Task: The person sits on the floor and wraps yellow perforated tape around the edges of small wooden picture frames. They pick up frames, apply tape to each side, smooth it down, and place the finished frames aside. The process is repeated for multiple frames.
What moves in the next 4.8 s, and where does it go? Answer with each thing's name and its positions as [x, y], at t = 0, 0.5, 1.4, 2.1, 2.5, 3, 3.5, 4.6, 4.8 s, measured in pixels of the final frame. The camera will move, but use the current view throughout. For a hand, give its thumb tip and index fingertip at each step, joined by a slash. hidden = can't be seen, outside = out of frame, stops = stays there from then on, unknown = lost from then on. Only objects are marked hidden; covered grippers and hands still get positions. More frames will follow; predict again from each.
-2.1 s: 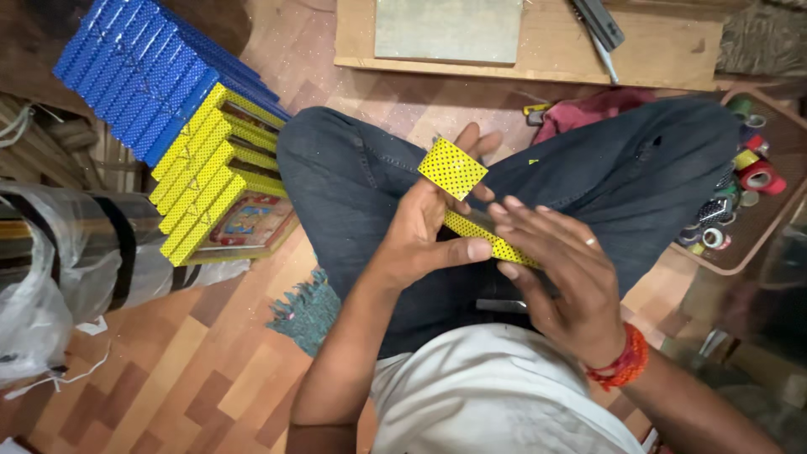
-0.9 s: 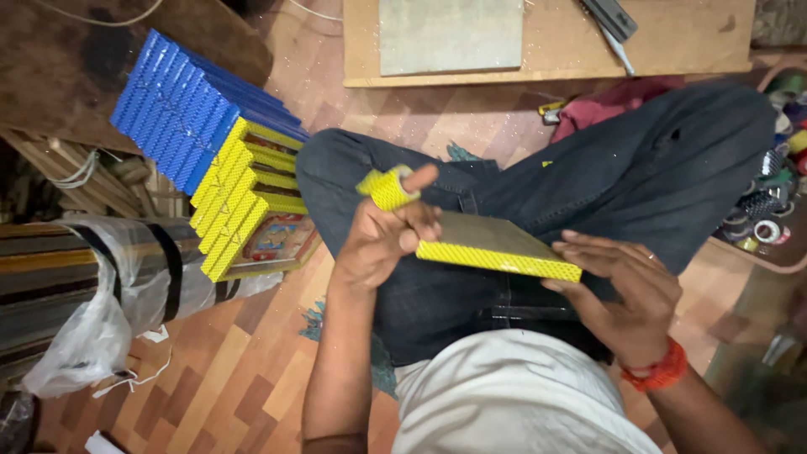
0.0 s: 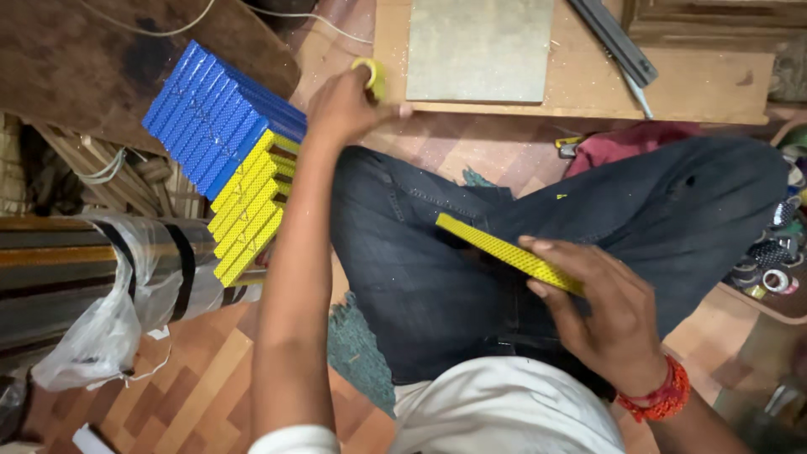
yellow-edged picture frame: [514, 256] [564, 233] [285, 272] [273, 266] stops
left hand: [405, 115]/[370, 91] [412, 141]/[406, 149] [278, 274]/[263, 259] [668, 306]/[666, 277] [653, 312]/[660, 288] [643, 304]/[648, 284] [517, 167]/[513, 147] [357, 89]/[341, 66] [358, 76]/[336, 49]
right hand: [532, 281]/[540, 246] [640, 251]/[674, 225] [442, 314]/[430, 297] [413, 442]/[358, 419] [401, 441]/[355, 423] unknown

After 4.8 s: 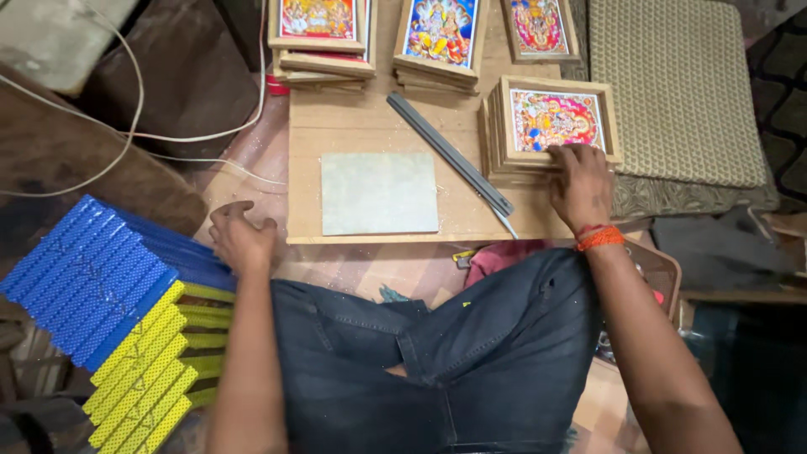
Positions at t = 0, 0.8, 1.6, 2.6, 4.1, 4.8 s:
wooden frame with red deity picture: [318, 15] outside [380, 73] [390, 277] [381, 216] [380, 214]
left hand: [272, 215]/[250, 193] [267, 205]/[253, 190] [254, 216]/[237, 198] [316, 268]/[307, 247] [306, 237]/[295, 220] [354, 263]/[337, 228]
right hand: [553, 177]/[550, 143] [328, 45]/[326, 28] [420, 54]/[403, 50] [307, 278]/[310, 243] outside/[658, 440] [684, 246]/[678, 222]

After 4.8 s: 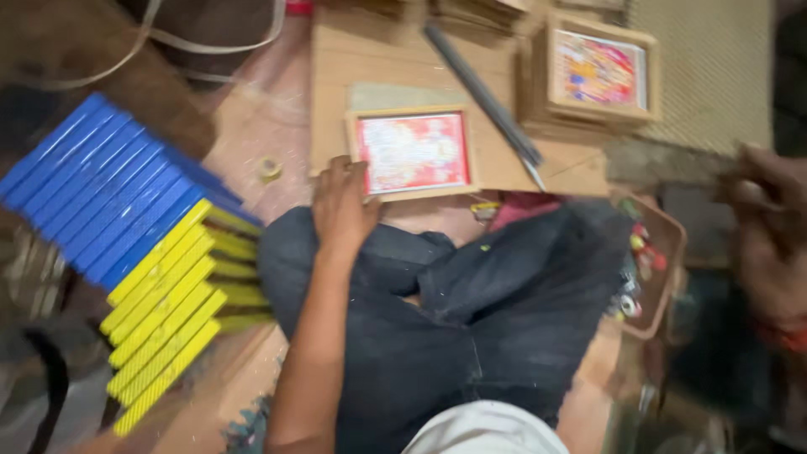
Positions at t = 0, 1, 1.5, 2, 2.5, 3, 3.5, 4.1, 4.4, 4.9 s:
roll of yellow dotted tape: [269, 169] [269, 169] [269, 169] [269, 169] [269, 169] [269, 169] [272, 168] [320, 150] [445, 222] [459, 239]
wooden frame with red deity picture: [411, 153] [418, 149] [421, 149] [419, 146] [418, 137] [417, 144] [418, 145] [425, 142] stops
clear glass pane: [706, 170] [418, 150] [418, 151] [417, 149] [416, 140] [416, 146] [418, 145] [425, 142] stops
left hand: [376, 204]/[362, 165] [369, 208]/[367, 179] [357, 208]/[365, 185] [345, 184]/[350, 166] [357, 173]/[351, 148] [357, 170]/[348, 151] [264, 147]/[257, 136] [332, 157]/[317, 140] [453, 232]/[449, 192] [380, 193]/[379, 192]
right hand: [734, 198]/[734, 172] [468, 202]/[470, 172] [470, 207]/[473, 191] [467, 209]/[470, 194] [482, 162]/[480, 143] [485, 161]/[485, 151] [489, 162]/[492, 142] [492, 173]/[494, 158] [459, 218]/[457, 207] [457, 247]/[465, 229]

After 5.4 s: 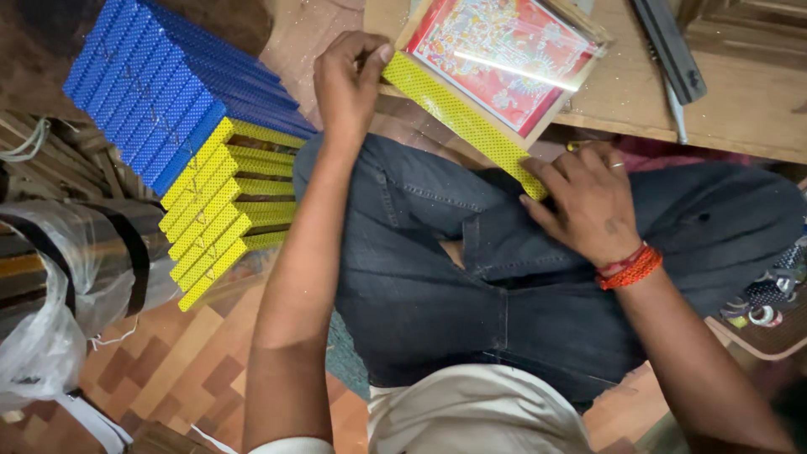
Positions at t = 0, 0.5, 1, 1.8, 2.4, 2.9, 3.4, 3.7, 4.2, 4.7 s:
wooden frame with red deity picture: [502, 61] [502, 61] [502, 61] [489, 60] [488, 59] [485, 61] [495, 69] [491, 71] [484, 73] [485, 78]
clear glass pane: [503, 59] [503, 59] [503, 59] [491, 59] [489, 57] [486, 59] [496, 67] [492, 69] [486, 71] [487, 76]
left hand: [385, 51]/[382, 49] [394, 51]/[387, 50] [393, 52]/[384, 54] [423, 84]/[401, 37] [440, 138]/[398, 48] [399, 63]/[400, 55] [426, 118]/[425, 78] [418, 117]/[427, 77] [404, 109]/[430, 69] [413, 100]/[436, 70]
right hand: [526, 199]/[527, 162] [527, 201]/[525, 158] [531, 196]/[526, 152] [532, 145]/[514, 95] [549, 144]/[520, 94] [530, 139]/[525, 96] [529, 152]/[523, 107] [529, 152]/[524, 107] [535, 154]/[523, 105] [543, 154]/[526, 99]

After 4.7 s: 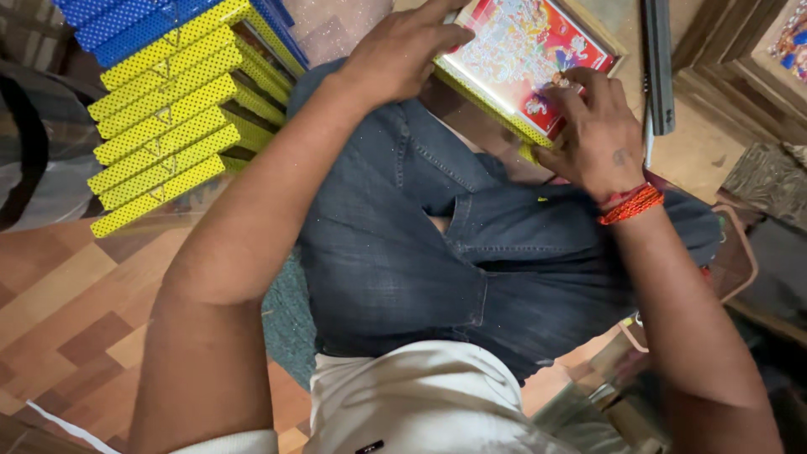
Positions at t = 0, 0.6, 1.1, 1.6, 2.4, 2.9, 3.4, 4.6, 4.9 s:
roll of yellow dotted tape: hidden hidden hidden hidden [615, 153] [560, 161] [535, 176] [465, 139] [449, 127]
wooden frame with red deity picture: [527, 58] [541, 51] [537, 56] [532, 57] [568, 199] [570, 229] [568, 230] [560, 221] [543, 212]
clear glass pane: [527, 57] [540, 50] [536, 56] [532, 58] [558, 210] hidden hidden hidden [538, 218]
left hand: [433, 61]/[468, 37] [434, 63]/[458, 50] [434, 64]/[470, 38] [448, 56]/[476, 39] [597, 139]/[572, 129] [559, 160]/[523, 164] [533, 220]/[542, 130] [515, 205]/[469, 92] [501, 196]/[449, 80]
right hand: [541, 150]/[547, 92] [465, 80]/[479, 1] [453, 91]/[469, 40] [544, 95]/[519, 91] [579, 218]/[605, 203] [556, 240]/[581, 217] [560, 242]/[581, 227] [537, 219]/[552, 177] [568, 240]/[582, 204]

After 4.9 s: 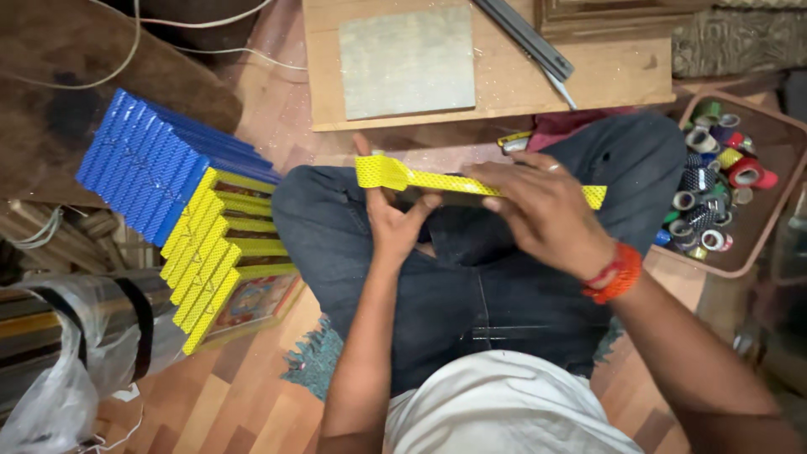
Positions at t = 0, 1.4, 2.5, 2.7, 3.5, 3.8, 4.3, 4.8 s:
roll of yellow dotted tape: [373, 172] [367, 174] [481, 131] [477, 124] [359, 55] [360, 63] [356, 74] [357, 76]
wooden frame with red deity picture: [485, 193] [475, 208] [477, 190] [476, 190] [454, 157] stops
clear glass pane: [479, 199] [474, 215] hidden hidden [452, 164] stops
left hand: [441, 198]/[358, 142] [412, 203]/[370, 148] [500, 205]/[474, 135] [497, 194]/[464, 150] [420, 82]/[359, 17] [420, 90]/[358, 29] [424, 94]/[344, 35] [422, 94]/[345, 36]
right hand: [489, 203]/[472, 171] [571, 226]/[595, 223] [480, 195]/[475, 176] [477, 194]/[475, 171] [488, 172]/[493, 156] stops

